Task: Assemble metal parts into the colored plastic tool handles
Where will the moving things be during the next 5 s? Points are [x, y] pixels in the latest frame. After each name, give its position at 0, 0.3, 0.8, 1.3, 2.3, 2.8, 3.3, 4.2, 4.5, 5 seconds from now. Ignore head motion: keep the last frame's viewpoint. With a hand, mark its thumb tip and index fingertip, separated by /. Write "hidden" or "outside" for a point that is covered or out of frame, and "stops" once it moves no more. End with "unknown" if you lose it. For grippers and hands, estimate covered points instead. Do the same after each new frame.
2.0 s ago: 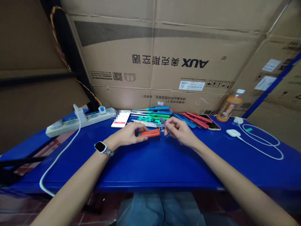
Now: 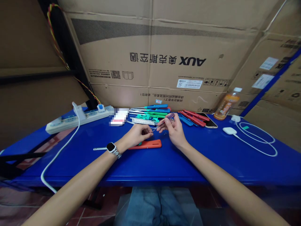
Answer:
orange utility lighter with metal nozzle: [142, 146] [142, 146] [149, 144] [148, 140] [148, 140] [142, 142] stops
small clear-handled screwdriver: [164, 122] [164, 122] [167, 120] [163, 121] [160, 122] [162, 121] [164, 124] [165, 124] [163, 127] [161, 127]
left hand: [154, 135]/[152, 136] [153, 134]/[151, 136] [160, 147]/[158, 138] [157, 143]/[153, 142] [158, 138]/[156, 135] [167, 114]/[162, 117] [168, 116]/[163, 118] [167, 115]/[164, 114] [164, 115]/[168, 117] [163, 114]/[168, 117]
right hand: [165, 118]/[167, 119] [162, 121]/[164, 121] [163, 121]/[167, 120] [158, 122]/[161, 121] [154, 125]/[159, 125] [156, 124]/[156, 119] [155, 122]/[156, 119] [155, 122]/[157, 122] [158, 123]/[156, 124] [159, 123]/[156, 124]

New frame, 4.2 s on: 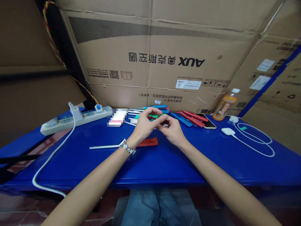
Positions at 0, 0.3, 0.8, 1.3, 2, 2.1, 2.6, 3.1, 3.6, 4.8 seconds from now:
orange utility lighter with metal nozzle: [141, 143] [141, 143] [141, 143] [141, 143] [141, 143] [146, 141] [147, 141] [146, 142] [146, 142] [146, 132]
small clear-handled screwdriver: [164, 125] [163, 128] [161, 128] [160, 127] [160, 122] [160, 122] [159, 124] [157, 126] [158, 126] [150, 164]
left hand: [167, 116]/[163, 115] [164, 116]/[167, 118] [163, 115]/[167, 118] [164, 117]/[168, 118] [157, 129]/[156, 126] [156, 141]/[155, 135] [156, 145]/[156, 140] [157, 145]/[156, 140] [156, 145]/[155, 140] [145, 136]/[149, 130]
right hand: [154, 123]/[156, 123] [157, 124]/[155, 125] [158, 124]/[155, 124] [157, 124]/[157, 127] [155, 124]/[163, 124] [154, 123]/[163, 122] [157, 118]/[158, 120] [157, 117]/[155, 121] [158, 116]/[159, 117] [154, 128]/[152, 126]

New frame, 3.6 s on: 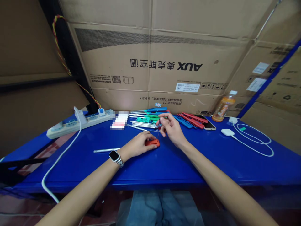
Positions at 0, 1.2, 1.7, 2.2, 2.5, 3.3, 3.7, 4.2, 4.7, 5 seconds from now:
orange utility lighter with metal nozzle: [149, 143] [149, 134] [159, 116] [156, 114] [155, 115] [156, 114] [158, 115] [160, 112] [159, 113] [157, 116]
small clear-handled screwdriver: [159, 127] [153, 165] stops
left hand: [158, 146]/[157, 141] [147, 137]/[151, 132] [152, 124]/[151, 119] [155, 130]/[154, 122] [154, 127]/[152, 122] [157, 127]/[155, 121] [163, 129]/[162, 126] [158, 121]/[159, 120] [153, 114]/[155, 113] [150, 117]/[152, 117]
right hand: [160, 118]/[160, 119] [155, 130]/[154, 128] [166, 118]/[165, 116] [162, 117]/[161, 113] [160, 120]/[159, 115] [161, 118]/[162, 115] [163, 118]/[161, 114] [165, 114]/[164, 113] [173, 111]/[170, 112] [166, 116]/[168, 117]

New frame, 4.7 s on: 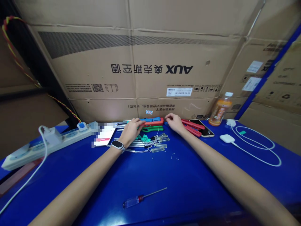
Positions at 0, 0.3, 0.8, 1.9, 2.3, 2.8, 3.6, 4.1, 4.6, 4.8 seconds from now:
orange utility lighter with metal nozzle: [150, 124] [148, 127] [147, 130] [149, 131] [147, 132] stops
small clear-handled screwdriver: [140, 198] [140, 198] [140, 198] [140, 198] [140, 198] [140, 184] [141, 174] stops
blue plastic handle half: hidden hidden hidden hidden hidden hidden [171, 129] [171, 129] [143, 146] [138, 154]
blue plastic handle half: hidden hidden hidden hidden hidden hidden [170, 126] [170, 126] [143, 142] [137, 150]
left hand: [143, 125]/[146, 123] [141, 129]/[143, 128] [141, 132]/[142, 130] [142, 132]/[144, 131] [131, 145]/[133, 144] [136, 146]/[138, 148] [166, 135]/[166, 136] [159, 135]/[159, 136] [140, 151]/[141, 138] [133, 158]/[135, 148]
right hand: [166, 119]/[163, 119] [160, 125]/[162, 126] [159, 125]/[162, 126] [153, 135]/[152, 136] [153, 141]/[153, 143] [142, 185]/[144, 179] [175, 132]/[176, 127] [175, 131]/[176, 128] [149, 151]/[148, 142] [143, 158]/[141, 149]

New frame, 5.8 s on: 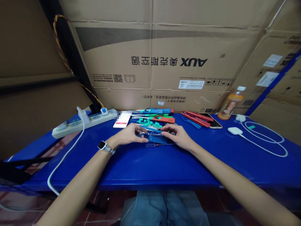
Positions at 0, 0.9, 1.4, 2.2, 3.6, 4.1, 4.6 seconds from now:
blue plastic handle half: [153, 133] [156, 128] [151, 125] [161, 123] stops
left hand: [149, 142]/[148, 136] [150, 130]/[151, 125] [144, 125]/[144, 122] [152, 137]/[150, 137] [149, 131]/[151, 130] [148, 126]/[147, 128] [145, 130]/[146, 132]
right hand: [161, 133]/[160, 131] [162, 122]/[158, 126] [160, 139]/[156, 133] [163, 123]/[162, 119] [162, 136]/[162, 133] [158, 139]/[158, 128] [160, 134]/[158, 129]

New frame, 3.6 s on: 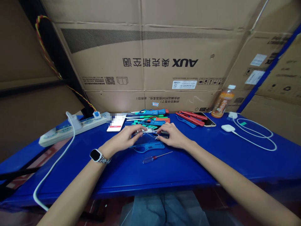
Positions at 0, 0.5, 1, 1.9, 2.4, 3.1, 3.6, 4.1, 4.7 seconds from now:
blue plastic handle half: [150, 147] [150, 147] [150, 147] [150, 147] [150, 147] [150, 147] [144, 148] stops
metal nozzle tube with hose and valve: [140, 131] [136, 128] [136, 131] [135, 134] [135, 139] [128, 144] [133, 146] stops
left hand: [143, 133]/[146, 132] [142, 129]/[142, 130] [139, 132]/[140, 134] [140, 135]/[138, 138] [139, 138]/[137, 140] [137, 142]/[137, 143] [147, 148]/[146, 150] [145, 147]/[146, 149] [145, 149]/[146, 152]
right hand: [158, 138]/[157, 135] [153, 141]/[153, 129] [155, 135]/[153, 131] [151, 140]/[149, 139] [152, 141]/[152, 139] [149, 146]/[151, 147] [149, 148]/[154, 148] [148, 147]/[154, 148] [149, 145]/[152, 148]

